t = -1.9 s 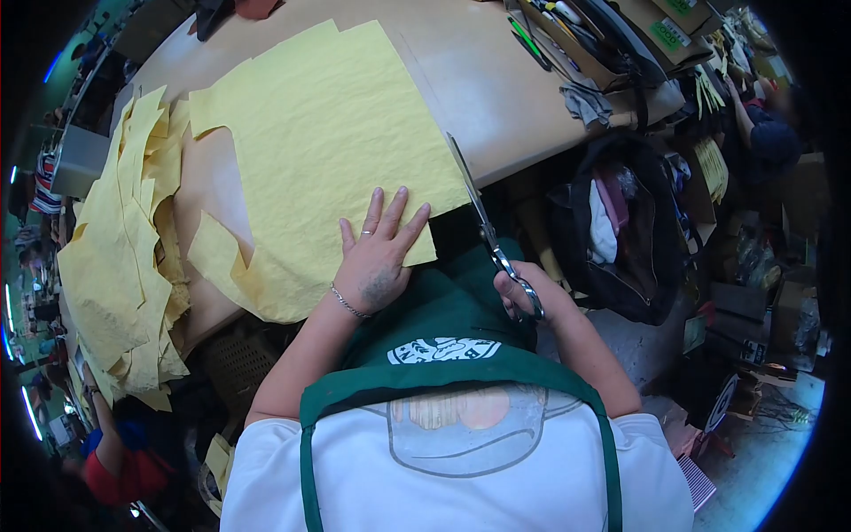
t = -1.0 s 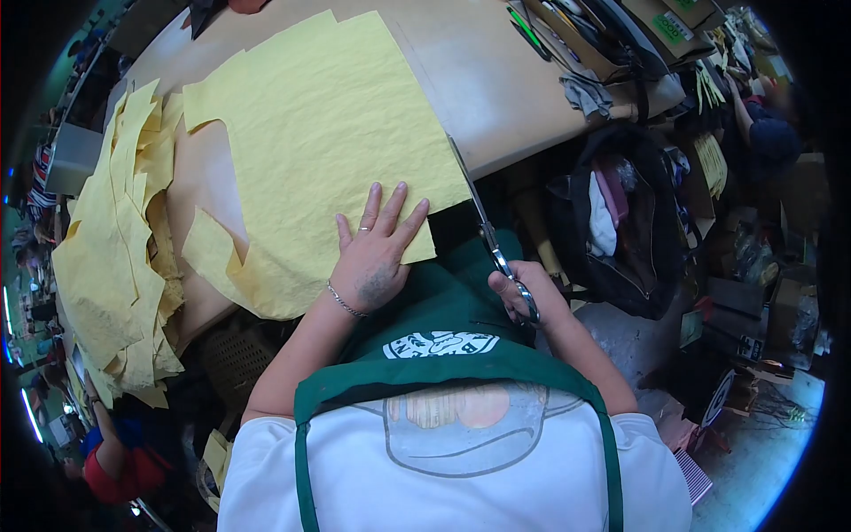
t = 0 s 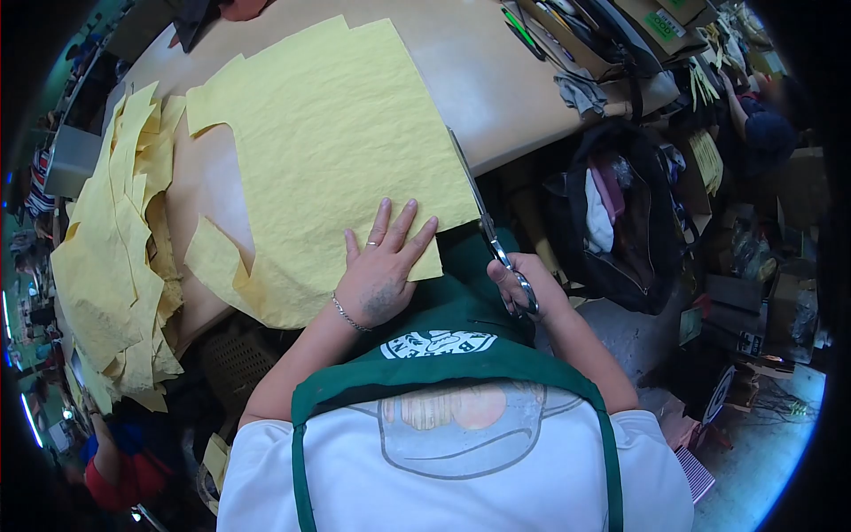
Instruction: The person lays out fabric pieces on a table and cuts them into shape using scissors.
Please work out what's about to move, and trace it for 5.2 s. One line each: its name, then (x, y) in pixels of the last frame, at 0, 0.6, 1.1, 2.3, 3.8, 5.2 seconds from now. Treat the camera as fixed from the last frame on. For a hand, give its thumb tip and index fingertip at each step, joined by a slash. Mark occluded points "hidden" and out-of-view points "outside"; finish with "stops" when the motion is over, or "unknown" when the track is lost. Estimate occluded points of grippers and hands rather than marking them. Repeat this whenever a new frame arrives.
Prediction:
large metal scissors: (488, 226) (485, 215) (486, 219) (485, 212) (480, 196) (462, 201)
right hand: (488, 266)/(502, 288) (485, 249)/(495, 273) (481, 260)/(500, 282) (479, 247)/(497, 276) (468, 230)/(496, 259) (466, 238)/(483, 266)

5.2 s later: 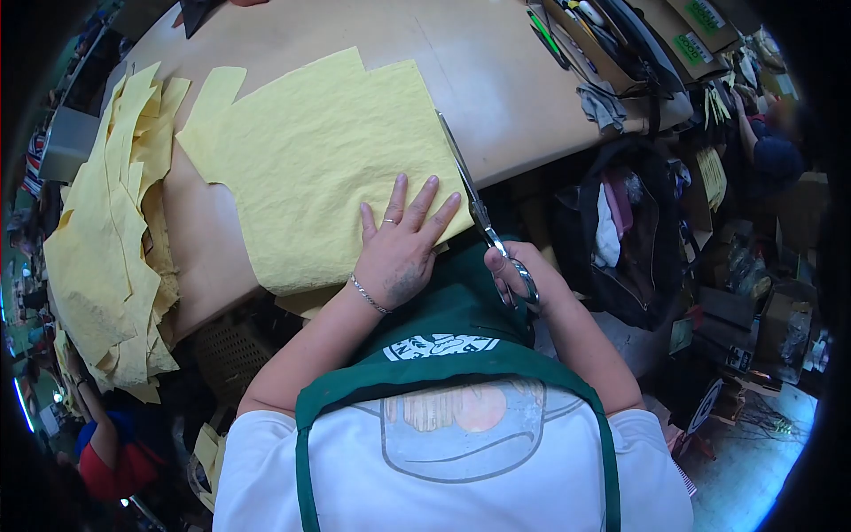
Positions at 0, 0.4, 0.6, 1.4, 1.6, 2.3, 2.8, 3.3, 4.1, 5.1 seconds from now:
large metal scissors: (480, 213) (485, 222) (486, 224) (487, 219) (489, 220) (484, 207) (480, 193) (480, 193) (508, 263) (547, 216)
U-shaped yellow fabric piece: hidden hidden hidden hidden (342, 196) (344, 202) (346, 208) (346, 210) (357, 207) (308, 177)
right hand: (484, 254)/(494, 278) (481, 265)/(500, 287) (480, 268)/(501, 288) (479, 260)/(499, 282) (481, 262)/(500, 284) (479, 245)/(496, 273) (487, 226)/(488, 256) (480, 228)/(483, 259) (514, 309)/(515, 322) (538, 250)/(541, 268)

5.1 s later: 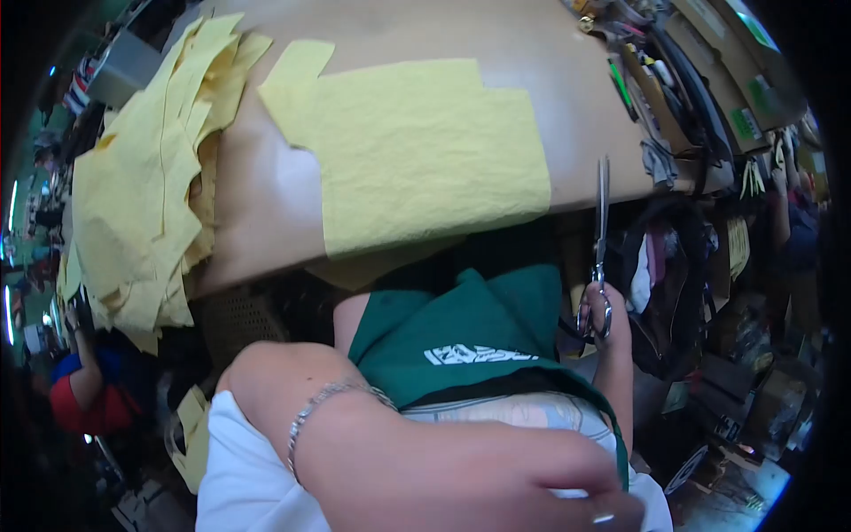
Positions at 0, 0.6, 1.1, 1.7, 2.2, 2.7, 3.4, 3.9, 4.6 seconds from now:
large metal scissors: (600, 253) (599, 255) (597, 256) (452, 113) (523, 93) (557, 87) (563, 85) (555, 127) (503, 70)
U-shaped yellow fabric piece: (423, 173) (423, 173) (423, 173) (345, 162) (404, 144) (395, 169) (426, 206) (338, 167) (389, 169)
left hand: outside (593, 415)/(617, 409) (556, 372)/(545, 387) (325, 313)/(321, 312) (368, 287)/(360, 283) (404, 246)/(404, 222) (381, 199)/(377, 191) (312, 120)/(312, 85) (331, 215)/(311, 172)
right hand: (588, 282)/(584, 300) (587, 286)/(583, 304) (587, 288)/(583, 308) (476, 149)/(496, 124) (526, 129)/(556, 103) (550, 115)/(579, 120) (552, 120)/(585, 122) (539, 170)/(569, 177) (494, 115)/(535, 107)

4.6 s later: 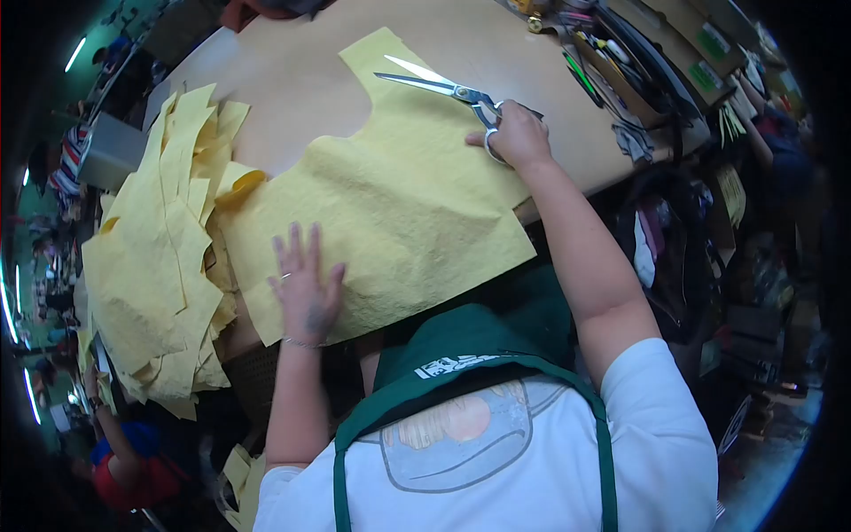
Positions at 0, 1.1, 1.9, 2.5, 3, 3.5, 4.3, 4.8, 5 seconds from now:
large metal scissors: (467, 94) (578, 290) (560, 264) (560, 269) (562, 279) (554, 253) (556, 271) (554, 250) (557, 257)
U-shaped yellow fabric piece: (386, 219) (428, 186) (429, 198) (430, 207) (431, 206) (421, 204) (420, 218) (419, 226) (421, 227)
left hand: (341, 264)/(315, 228) (471, 248)/(485, 204) unknown
right hand: (468, 139)/(504, 122) (579, 335)/(577, 342) (567, 306)/(560, 318) (563, 314)/(566, 322) (555, 322)/(569, 332) (566, 298)/(559, 313) (551, 309)/(562, 324) (553, 291)/(556, 305) (552, 296)/(558, 313)

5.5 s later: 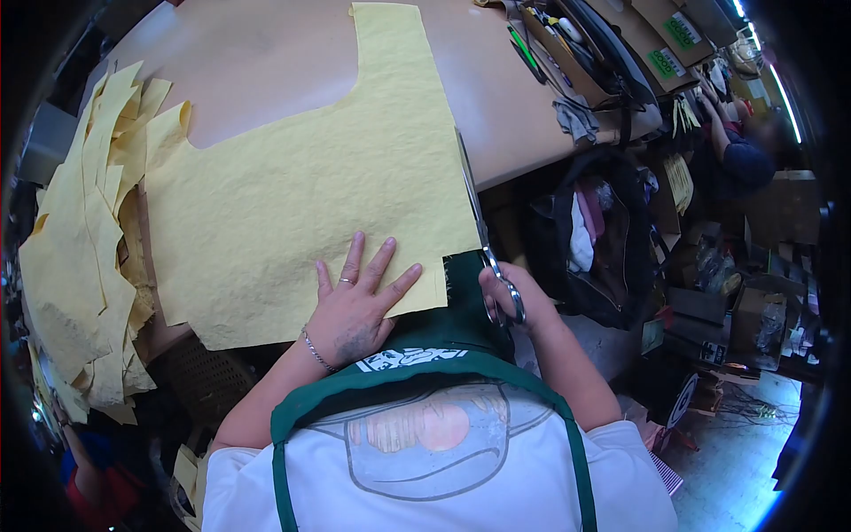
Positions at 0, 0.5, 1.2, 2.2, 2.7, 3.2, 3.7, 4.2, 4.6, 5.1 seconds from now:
large metal scissors: (483, 233) (479, 219) (473, 191) (480, 191) (483, 199) (478, 181) (481, 188) (478, 173) (478, 175) (479, 181)
U-shaped yellow fabric piece: (323, 213) hidden hidden (323, 230) (323, 232) (325, 241) (325, 244) (324, 259) stops
right hand: (479, 273)/(485, 293) (473, 256)/(479, 282) (472, 216)/(478, 250) (478, 227)/(472, 249) (475, 232)/(481, 258) (477, 213)/(485, 248) (474, 216)/(486, 250) (481, 197)/(482, 237) (479, 201)/(486, 239) (473, 205)/(484, 242)

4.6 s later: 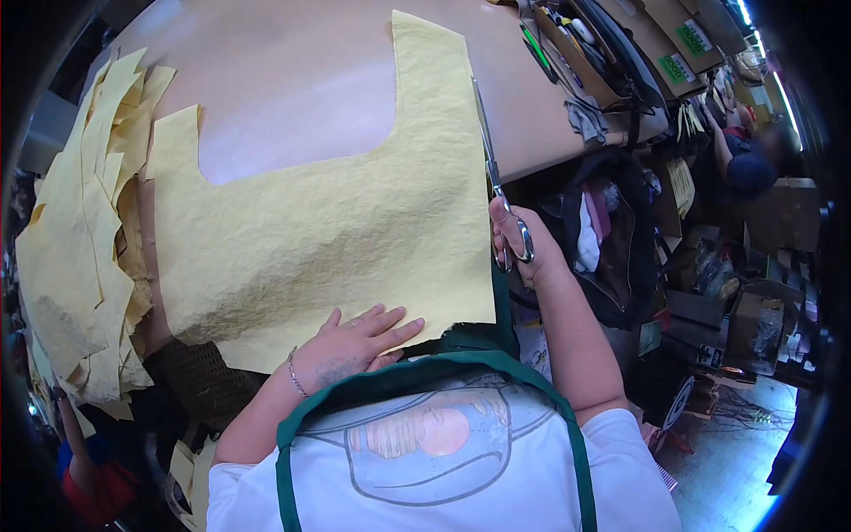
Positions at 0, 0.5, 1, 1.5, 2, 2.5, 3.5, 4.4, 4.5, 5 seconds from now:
large metal scissors: (493, 172) (493, 178) (488, 156) (488, 162) (479, 154) (472, 214) (468, 193) (463, 172) (464, 174) (461, 162)
U-shaped yellow fabric piece: (332, 253) (331, 254) (328, 265) (330, 264) (334, 244) (322, 243) hidden (317, 260) (319, 259) (319, 268)
right hand: (495, 198)/(498, 236) (488, 202)/(496, 239) (493, 174)/(493, 218) (481, 184)/(495, 221) (474, 177)/(488, 216) (464, 253)/(482, 278) (469, 230)/(477, 259) (467, 202)/(468, 238) (465, 205)/(468, 239) (463, 191)/(467, 232)

